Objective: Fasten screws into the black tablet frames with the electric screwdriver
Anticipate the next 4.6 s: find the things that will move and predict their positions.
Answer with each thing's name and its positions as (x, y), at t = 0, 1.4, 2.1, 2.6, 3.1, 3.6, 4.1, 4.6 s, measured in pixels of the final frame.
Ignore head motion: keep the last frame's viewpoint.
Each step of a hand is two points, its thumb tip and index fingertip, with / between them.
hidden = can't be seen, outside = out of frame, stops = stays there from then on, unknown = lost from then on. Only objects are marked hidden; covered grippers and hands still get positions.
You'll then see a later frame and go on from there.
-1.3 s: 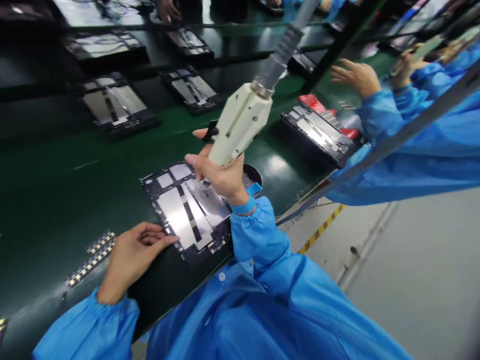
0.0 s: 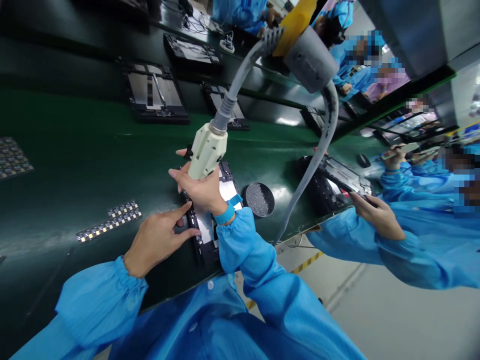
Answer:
cream electric screwdriver: (208, 150) (203, 157) (264, 193) (315, 224) (249, 177) (239, 177) (236, 178) (268, 159)
black tablet frame: (212, 210) (211, 211) (211, 204) (199, 196) outside outside (22, 34) (22, 34)
black tablet frame: (154, 90) (154, 90) (154, 90) (154, 90) (154, 90) (154, 90) (137, 52) (215, 192)
left hand: (199, 228)/(189, 204) (197, 231)/(193, 217) (214, 254)/(220, 238) (200, 248)/(210, 228) outside (0, 89)/outside (58, 66)/(33, 71) (149, 223)/(158, 198)
right hand: (167, 169)/(180, 176) (159, 180)/(174, 179) unknown

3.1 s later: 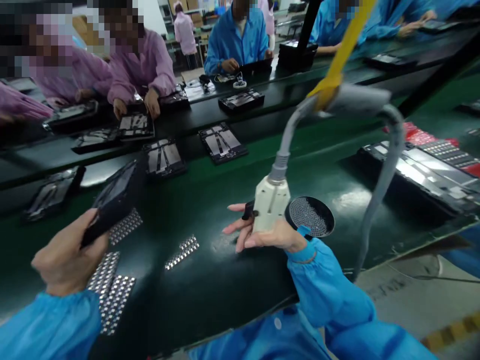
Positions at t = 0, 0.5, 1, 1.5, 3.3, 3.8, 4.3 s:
cream electric screwdriver: (270, 204) (263, 205) (260, 206) (289, 181) (335, 184) (322, 186) (351, 166)
black tablet frame: (116, 198) (112, 165) (132, 171) (132, 171) hidden hidden hidden
black tablet frame: (163, 158) (163, 158) (167, 151) (234, 227) (260, 242) stops
left hand: (104, 232)/(91, 208) (129, 186)/(124, 182) (147, 164)/(139, 171) (199, 256)/(203, 235) (251, 275)/(247, 267) unknown
right hand: (247, 247)/(227, 206) (238, 236)/(232, 209) (243, 234)/(241, 212) (262, 204)/(265, 196) (301, 196)/(301, 185) (293, 201)/(297, 197) (283, 193)/(286, 190)

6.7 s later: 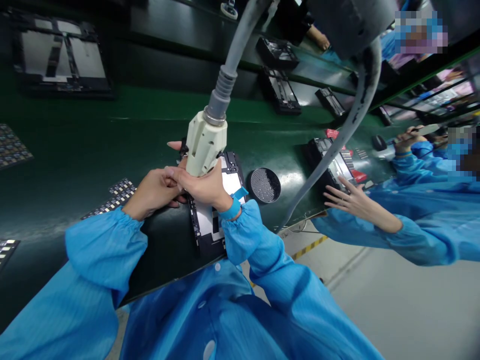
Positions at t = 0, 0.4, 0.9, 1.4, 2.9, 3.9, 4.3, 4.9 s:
cream electric screwdriver: (205, 142) (205, 144) (200, 152) (208, 140) hidden (219, 136) (216, 147) (227, 141)
black tablet frame: (216, 203) (216, 204) (214, 205) (216, 201) (226, 198) (226, 201) stops
left hand: (193, 188)/(189, 177) (193, 189)/(190, 179) (186, 189)/(183, 190) (191, 190)/(184, 189) (227, 231)/(234, 222) (225, 214)/(226, 202) (227, 221)/(231, 214) (230, 222)/(234, 213)
right hand: (165, 168)/(168, 151) (167, 168)/(170, 157) (158, 180)/(174, 179) (188, 169)/(194, 175) unknown

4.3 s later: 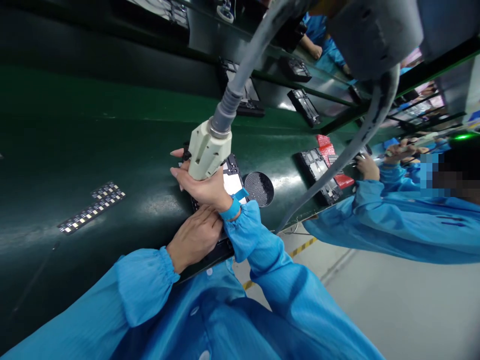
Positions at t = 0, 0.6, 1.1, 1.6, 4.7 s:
cream electric screwdriver: (209, 150) (221, 144) (221, 151) (219, 156) (272, 143)
black tablet frame: (217, 205) (213, 209) (217, 204) (221, 208) (80, 38)
left hand: (219, 225)/(224, 218) (222, 227)/(226, 218) (222, 226)/(223, 223) (221, 226)/(223, 223) (183, 252)/(195, 237)
right hand: (168, 168)/(174, 160) (174, 162)/(183, 161) (174, 170)/(180, 152) (170, 176)/(181, 169) (241, 156)/(242, 156)

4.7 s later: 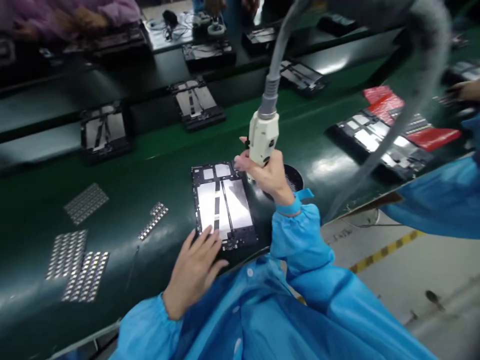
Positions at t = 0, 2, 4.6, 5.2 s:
cream electric screwdriver: (263, 137) (286, 144) (180, 175) (302, 130)
left hand: (213, 254)/(221, 240) (190, 222)/(183, 211) unknown
right hand: (234, 159)/(241, 157) (263, 157)/(267, 154) (170, 199)/(176, 187) (268, 142)/(274, 134)

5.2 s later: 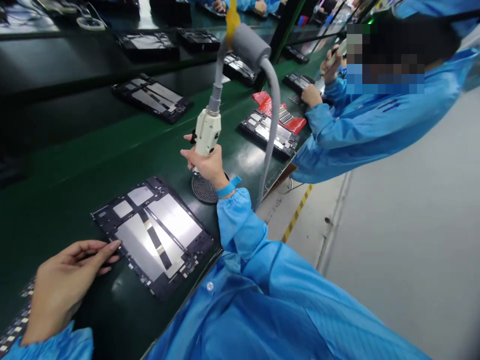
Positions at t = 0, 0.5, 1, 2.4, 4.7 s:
cream electric screwdriver: (207, 132) (197, 135) (180, 126) (78, 207) (51, 212)
left hand: (121, 241)/(108, 244) (123, 246)/(106, 246) (177, 258)/(178, 250) (175, 260)/(177, 250) unknown
right hand: (178, 149)/(184, 140) (172, 152)/(178, 145) (120, 159)/(134, 150) (37, 256)/(58, 235) (37, 266)/(48, 245)

